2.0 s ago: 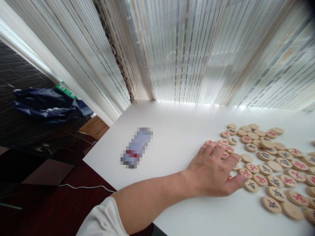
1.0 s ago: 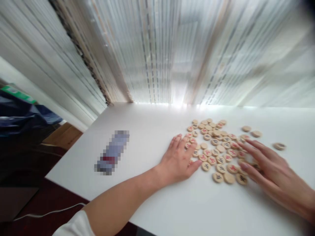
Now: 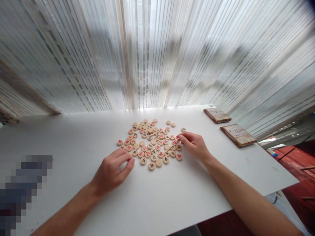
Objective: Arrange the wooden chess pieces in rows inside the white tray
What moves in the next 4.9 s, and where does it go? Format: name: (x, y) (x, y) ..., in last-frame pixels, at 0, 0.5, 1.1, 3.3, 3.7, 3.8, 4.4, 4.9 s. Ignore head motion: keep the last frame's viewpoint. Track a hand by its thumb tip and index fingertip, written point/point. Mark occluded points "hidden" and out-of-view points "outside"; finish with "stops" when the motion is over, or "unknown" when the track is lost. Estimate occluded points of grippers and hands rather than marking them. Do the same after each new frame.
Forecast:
brown printed chess box lid: (238, 134) (238, 134) (238, 134) (238, 134) (235, 130) (234, 130) (187, 136) (142, 156)
left hand: (131, 158)/(131, 166) (131, 158)/(130, 167) (119, 146)/(115, 155) unknown
right hand: (179, 136)/(177, 140) (179, 136)/(179, 143) (186, 133)/(184, 139) (210, 158)/(210, 160) (229, 136)/(246, 124) (228, 137)/(244, 124) (185, 149)/(188, 125) (138, 181)/(146, 137)

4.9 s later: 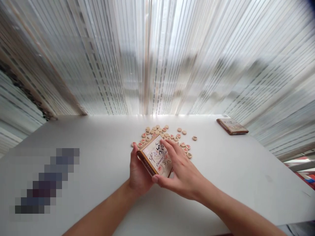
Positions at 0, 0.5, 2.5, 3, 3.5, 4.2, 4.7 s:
white cardboard tray: hidden (151, 161) hidden hidden (171, 187) (173, 205) (171, 203)
brown printed chess box lid: (157, 157) (169, 155) hidden (255, 149) (261, 152) stops
right hand: (151, 181)/(160, 141) (168, 176)/(169, 140) unknown

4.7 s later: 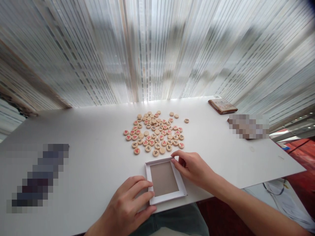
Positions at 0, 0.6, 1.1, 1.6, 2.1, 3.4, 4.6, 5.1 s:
left hand: (153, 200)/(155, 197) (147, 202)/(151, 188) (132, 125)/(134, 128) (132, 131)/(133, 135) (135, 134)/(136, 139) (128, 131)/(129, 132) (149, 123)/(150, 122) (147, 125)/(148, 126)
right hand: (174, 160)/(172, 161) (178, 153)/(176, 152) (177, 114)/(177, 120) (179, 117)/(181, 124) (175, 123)/(180, 131) (172, 126)/(170, 127) stops

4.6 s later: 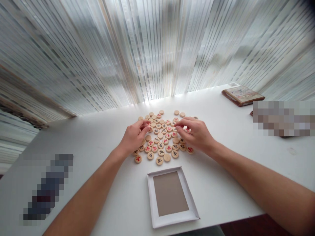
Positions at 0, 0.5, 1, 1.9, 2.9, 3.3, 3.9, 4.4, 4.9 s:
wooden chess piece with red 帥 character: (159, 116) (159, 116) (159, 116) (159, 116) (159, 116) (157, 123) (156, 148) (157, 155) (157, 156)
left hand: (150, 127)/(151, 125) (148, 128)/(150, 129) (151, 139)/(151, 140) (148, 140)/(150, 144) (134, 122)/(134, 128) (146, 125)/(147, 130) (157, 149)/(159, 151) (161, 158)/(161, 157) (158, 155)/(162, 155)
right hand: (178, 126)/(175, 130) (177, 128)/(174, 130) (178, 126)/(175, 129) (181, 122)/(178, 125) (159, 118)/(159, 114) (156, 125)/(159, 124) (156, 150)/(151, 146) (155, 161)/(157, 155) (156, 161)/(154, 151)

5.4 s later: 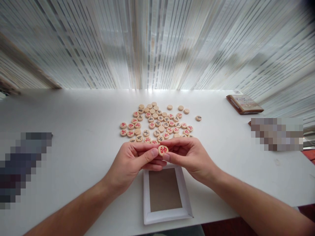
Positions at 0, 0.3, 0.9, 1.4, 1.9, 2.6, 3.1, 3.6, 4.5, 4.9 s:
left hand: (163, 151)/(164, 147) (167, 155)/(168, 150) (165, 150)/(164, 145) (170, 157)/(168, 146) (165, 153)/(165, 145) (162, 148)/(164, 146) (167, 154)/(167, 143) (163, 149)/(164, 143) (165, 148)/(171, 150) (169, 153)/(174, 154)
right hand: (162, 157)/(160, 144) (160, 162)/(163, 149) (165, 156)/(162, 144) (162, 165)/(170, 153) (164, 156)/(163, 145) (165, 154)/(161, 144) (164, 156)/(162, 145) (165, 154)/(163, 145) (162, 158)/(161, 147) (161, 163)/(164, 151)

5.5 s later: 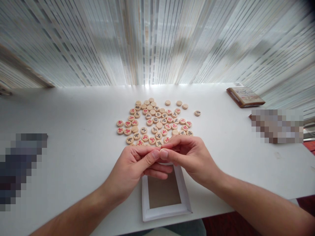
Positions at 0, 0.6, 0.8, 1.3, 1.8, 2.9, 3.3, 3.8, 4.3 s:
wooden chess piece with red 帥 character: (161, 151) (163, 152) (162, 152) (159, 157) (157, 186) (146, 172) stops
left hand: (166, 152)/(172, 155) (164, 151)/(170, 151) (162, 150)/(167, 147) (161, 152)/(172, 158) (146, 146)/(143, 154) (141, 166)/(141, 174) (141, 166)/(139, 175) (140, 141)/(134, 153) (125, 126)/(126, 129)
right hand: (158, 162)/(163, 152) (160, 154)/(160, 148) (162, 152)/(159, 146) (161, 161)/(154, 154) (160, 190)/(152, 188) (148, 176)/(148, 174) (148, 175)/(148, 174) (169, 151)/(169, 151) (178, 117)/(174, 119)

